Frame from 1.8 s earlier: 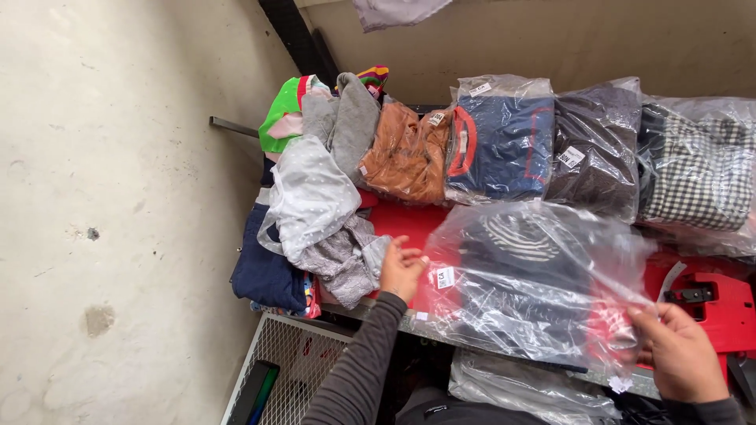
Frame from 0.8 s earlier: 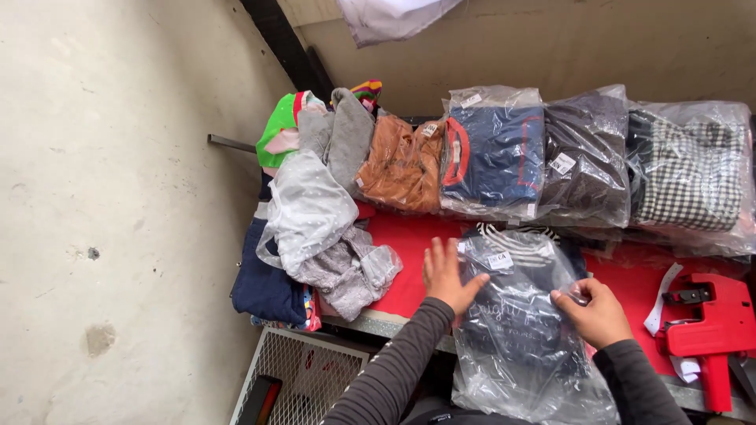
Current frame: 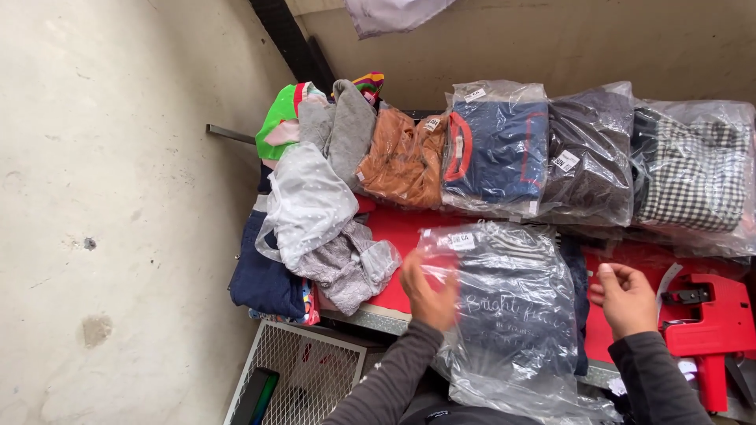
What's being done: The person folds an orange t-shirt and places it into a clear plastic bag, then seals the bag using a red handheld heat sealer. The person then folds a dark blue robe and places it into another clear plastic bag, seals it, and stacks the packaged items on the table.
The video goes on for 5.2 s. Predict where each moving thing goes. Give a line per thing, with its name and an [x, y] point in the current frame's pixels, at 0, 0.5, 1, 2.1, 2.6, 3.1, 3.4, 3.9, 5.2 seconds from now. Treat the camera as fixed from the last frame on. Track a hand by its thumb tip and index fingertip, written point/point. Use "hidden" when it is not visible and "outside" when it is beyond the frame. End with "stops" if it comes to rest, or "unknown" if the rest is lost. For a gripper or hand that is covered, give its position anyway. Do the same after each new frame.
clear plastic bag with white label: [506, 305] [516, 295] [459, 277] [483, 281] [498, 276] [493, 259] [477, 256] [461, 258] [511, 279]
navy garment with white lettering and striped collar: [520, 301] [520, 301] [525, 290] [594, 283] [638, 330] [558, 323] [543, 350] [568, 312] [525, 319]
left hand: [450, 273]/[433, 260] [507, 382]/[509, 358] [387, 270]/[383, 266] [454, 305]/[444, 274] [487, 312]/[503, 276] [508, 307]/[514, 273] [518, 310]/[515, 265] [447, 258]/[448, 265] [490, 334]/[473, 312]
right hand: [602, 267]/[605, 270] [601, 256]/[596, 260] [535, 285]/[574, 287] [575, 298]/[596, 262] [671, 360]/[662, 327] [556, 362]/[559, 314] [542, 376]/[521, 329] [557, 332]/[572, 293] [502, 329]/[532, 292]

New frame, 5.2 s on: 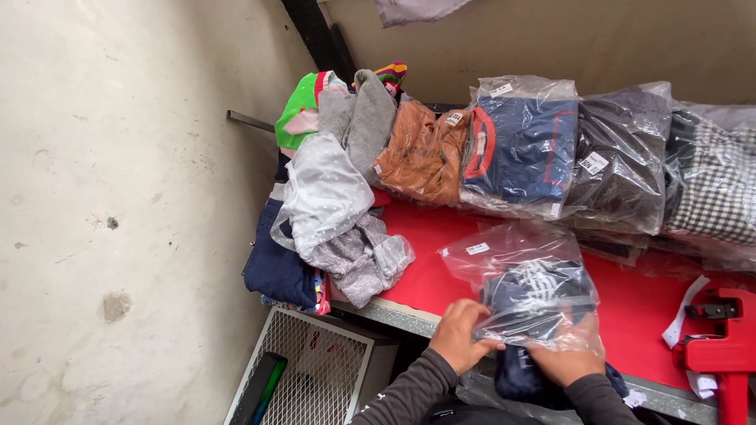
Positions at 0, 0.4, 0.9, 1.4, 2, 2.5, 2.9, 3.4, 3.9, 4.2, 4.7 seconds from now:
clear plastic bag with white label: [529, 283] [501, 268] [499, 259] [500, 265] [518, 281] [521, 293] [530, 295] [538, 301] stops
navy garment with white lettering and striped collar: [541, 325] [511, 321] [514, 320] [510, 320] [515, 327] [516, 319] [527, 305] [535, 301] stops
left hand: [504, 338]/[487, 314] [452, 312]/[463, 287] [476, 283]/[469, 265] [458, 280]/[461, 281] [461, 323]/[453, 304] [477, 351]/[466, 312] [472, 307]/[463, 321] [467, 333]/[460, 333] [466, 373]/[475, 374] [493, 359]/[487, 344] [522, 382]/[521, 300]
right hand: [516, 333]/[549, 297] [550, 327]/[559, 292] [549, 323]/[562, 302] [556, 330]/[561, 332] [561, 351]/[573, 349] [554, 374]/[568, 352] [562, 351]/[583, 370] [578, 379]/[584, 375] [589, 395]/[583, 377] [584, 366]/[585, 346] [534, 340]/[552, 296]

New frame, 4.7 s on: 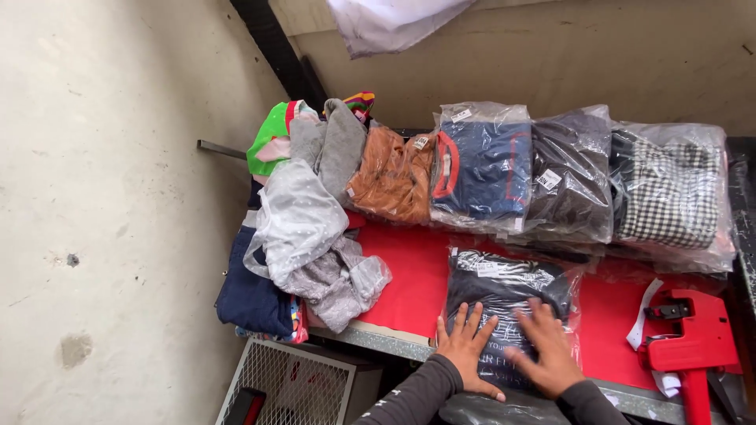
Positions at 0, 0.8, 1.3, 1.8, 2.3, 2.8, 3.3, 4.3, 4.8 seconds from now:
left hand: [502, 396]/[495, 314] [438, 328]/[438, 309] [478, 363]/[467, 310] [452, 343]/[461, 323] [474, 369]/[467, 350] [456, 384]/[447, 366] [438, 369]/[447, 366] [447, 344]/[451, 356] [451, 321]/[443, 316]
right hand: [512, 352]/[525, 307] [563, 315]/[541, 308] [542, 354]/[570, 318] [548, 370]/[564, 333] [560, 380]/[547, 366] [552, 420]/[566, 403] [578, 387]/[564, 383] [589, 362]/[579, 367] [560, 335]/[569, 344]

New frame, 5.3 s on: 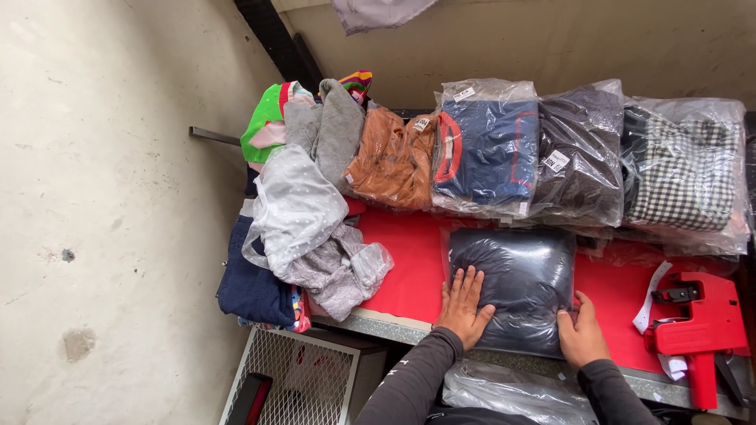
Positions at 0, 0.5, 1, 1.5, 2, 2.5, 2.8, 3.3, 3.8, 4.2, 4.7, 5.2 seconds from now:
clear plastic bag with white label: [510, 290] [543, 287] [513, 287] stops
navy garment with white lettering and striped collar: [510, 290] [543, 287] [513, 287] stops
red handheld label gun: [702, 321] [702, 321] [702, 321] [702, 321] [702, 321] [698, 309] [682, 313] [583, 346] [549, 372] [650, 326] [675, 319] [663, 322]
left hand: [491, 306]/[481, 272] [498, 302]/[478, 287] [436, 272]/[441, 280] [508, 338]/[495, 287] [508, 328]/[488, 284] [515, 340]/[513, 295] [510, 343]/[512, 299] [488, 300]/[498, 297] [495, 322]/[497, 322] [461, 336]/[460, 339] [457, 343]/[446, 342] [455, 335]/[433, 312]
right hand: [562, 310]/[570, 295] [543, 313]/[548, 302] [463, 309]/[471, 296] [516, 311]/[528, 277] [559, 312]/[565, 278] [653, 345]/[721, 359] [637, 346]/[702, 360] [589, 375]/[586, 374] [561, 388]/[560, 366] [641, 368]/[674, 371] [647, 366]/[714, 355] [534, 332]/[573, 304]

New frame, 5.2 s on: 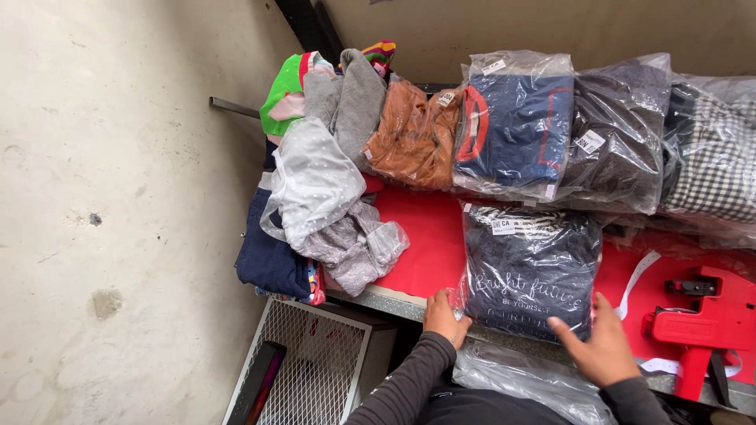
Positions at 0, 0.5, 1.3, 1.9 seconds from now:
clear plastic bag with white label: [530, 272] [527, 267] [475, 253] [414, 106]
navy garment with white lettering and striped collar: [530, 273] [527, 269] [472, 256] [412, 108]
left hand: [468, 317]/[447, 293] [473, 309]/[444, 281] [482, 299]/[441, 246] [405, 164]/[383, 115]
right hand: [552, 318]/[596, 293] [536, 311]/[580, 287] [485, 290]/[476, 269] [419, 160]/[442, 118]

